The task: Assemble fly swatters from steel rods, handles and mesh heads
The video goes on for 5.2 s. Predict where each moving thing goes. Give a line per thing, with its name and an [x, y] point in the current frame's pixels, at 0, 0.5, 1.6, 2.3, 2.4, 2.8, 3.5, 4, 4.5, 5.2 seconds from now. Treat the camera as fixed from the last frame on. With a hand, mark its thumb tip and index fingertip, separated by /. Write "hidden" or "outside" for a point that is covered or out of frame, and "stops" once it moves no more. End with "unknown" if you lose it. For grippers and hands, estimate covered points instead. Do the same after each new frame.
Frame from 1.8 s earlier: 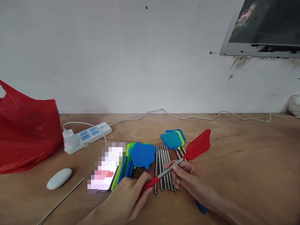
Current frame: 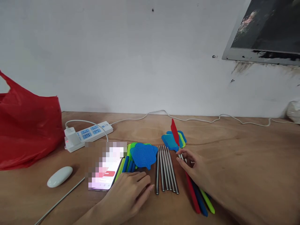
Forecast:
steel rod: [173, 170] [173, 170] [174, 168] [184, 157] [186, 158] [181, 163] [164, 172] [167, 178] [170, 190] [166, 185]
left hand: [151, 185]/[147, 195] [150, 182]/[147, 192] [145, 175]/[150, 168] [145, 174]/[150, 169] [145, 175]/[150, 169] [147, 176]/[151, 174] [149, 180]/[149, 185] [152, 182]/[151, 185] [151, 193]/[146, 201] [149, 188]/[146, 196]
right hand: [177, 158]/[177, 157] [179, 164]/[173, 158] [177, 172]/[180, 176] [178, 159]/[179, 155] [182, 153]/[180, 157] [185, 151]/[182, 154] [176, 165]/[175, 169] [172, 178]/[177, 195] [176, 190]/[190, 205] [178, 187]/[179, 186]

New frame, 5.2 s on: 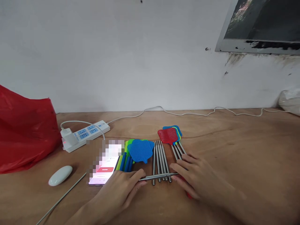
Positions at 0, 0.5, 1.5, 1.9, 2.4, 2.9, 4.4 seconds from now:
steel rod: [159, 176] [161, 181] [160, 183] [162, 186] [163, 181] [157, 177] [157, 180]
left hand: [145, 180]/[143, 187] [145, 184]/[140, 194] [143, 188]/[138, 198] [148, 188]/[141, 200] [147, 184]/[142, 195] [135, 180]/[131, 190] [148, 183]/[145, 190]
right hand: [172, 177]/[173, 176] [175, 177]/[176, 187] [174, 182]/[179, 189] [174, 182]/[178, 193] [180, 178]/[182, 190] [184, 173]/[183, 182] [174, 179]/[174, 179]

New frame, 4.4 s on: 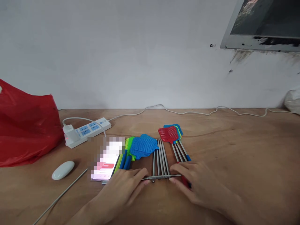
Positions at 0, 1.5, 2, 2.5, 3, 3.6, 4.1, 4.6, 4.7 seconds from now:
steel rod: [157, 178] [159, 182] [162, 175] [167, 146] [162, 154] [160, 149] [168, 146] [175, 146] [183, 159]
left hand: [147, 180]/[144, 187] [148, 186]/[142, 195] [147, 169]/[146, 181] [138, 152]/[137, 163] [135, 144]/[137, 157] [141, 145]/[139, 158] [140, 160]/[133, 163] [146, 165]/[147, 147] [145, 164]/[145, 146]
right hand: [174, 177]/[173, 177] [181, 177]/[180, 190] [182, 167]/[182, 180] [186, 156]/[181, 167] [174, 173]/[173, 191] [180, 157]/[178, 171] [190, 139]/[184, 147] [191, 137]/[188, 142] [190, 137]/[188, 144]

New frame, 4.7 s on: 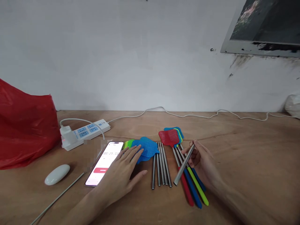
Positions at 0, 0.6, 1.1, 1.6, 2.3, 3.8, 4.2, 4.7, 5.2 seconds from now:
steel rod: [185, 164] [182, 177] [169, 157] [168, 160] [164, 171] [189, 158] [188, 157] [185, 163] [184, 165]
blue handle grip: [127, 173] [128, 178] [140, 180] [139, 179] [140, 180] [190, 191] [188, 189] [206, 186] [207, 197]
blue mesh swatter head: [147, 147] [147, 147] [147, 147] [147, 147] [147, 147] [147, 147] [147, 147] [150, 147] [159, 157]
left hand: [145, 169]/[145, 149] [131, 164]/[124, 173] [150, 178]/[143, 190] [151, 176]/[144, 188] [150, 181]/[145, 190] [153, 181]/[154, 162] [146, 175]/[152, 159] [141, 172]/[150, 155] [145, 185]/[161, 169]
right hand: [192, 140]/[190, 148] [184, 144]/[182, 152] [184, 145]/[180, 147] [184, 145]/[179, 150] [169, 167]/[164, 168] [186, 141]/[185, 152] [187, 142]/[184, 151] [176, 151]/[173, 163] [170, 161]/[176, 166]

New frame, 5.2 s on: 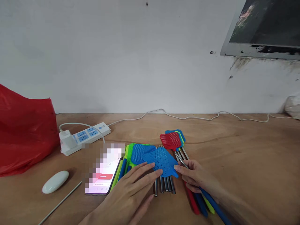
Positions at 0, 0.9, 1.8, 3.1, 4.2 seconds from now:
steel rod: [188, 171] [188, 180] [187, 187] [189, 194] [189, 169]
blue handle grip: [216, 207] [215, 209] [219, 212] [220, 214] [212, 201]
blue mesh swatter head: [162, 162] [146, 163] [148, 165] [153, 167] [168, 136]
left hand: [148, 192]/[164, 175] [138, 158]/[137, 152] [142, 159]/[140, 154] [147, 166]/[145, 154] [141, 161]/[145, 155]
right hand: [173, 166]/[180, 171] [176, 165]/[172, 184] [172, 177]/[166, 192] [172, 180]/[169, 197] [182, 156]/[180, 155]

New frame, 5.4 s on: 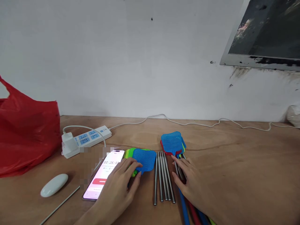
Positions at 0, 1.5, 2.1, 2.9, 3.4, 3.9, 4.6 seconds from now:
blue mesh swatter head: [172, 142] [167, 147] stops
steel rod: [169, 177] [174, 160] [167, 161] [161, 175] [159, 180] [181, 164] [176, 170]
left hand: [139, 172]/[143, 170] [141, 176]/[145, 169] [140, 173]/[144, 163] [143, 177]/[144, 180] [146, 181]/[144, 185] [145, 176]/[145, 177] [146, 180]/[145, 186]
right hand: [176, 172]/[170, 156] [181, 172]/[183, 175] [177, 165]/[176, 168] [173, 173]/[171, 173] [173, 180]/[169, 182] [182, 162]/[176, 165] [182, 164]/[179, 172]

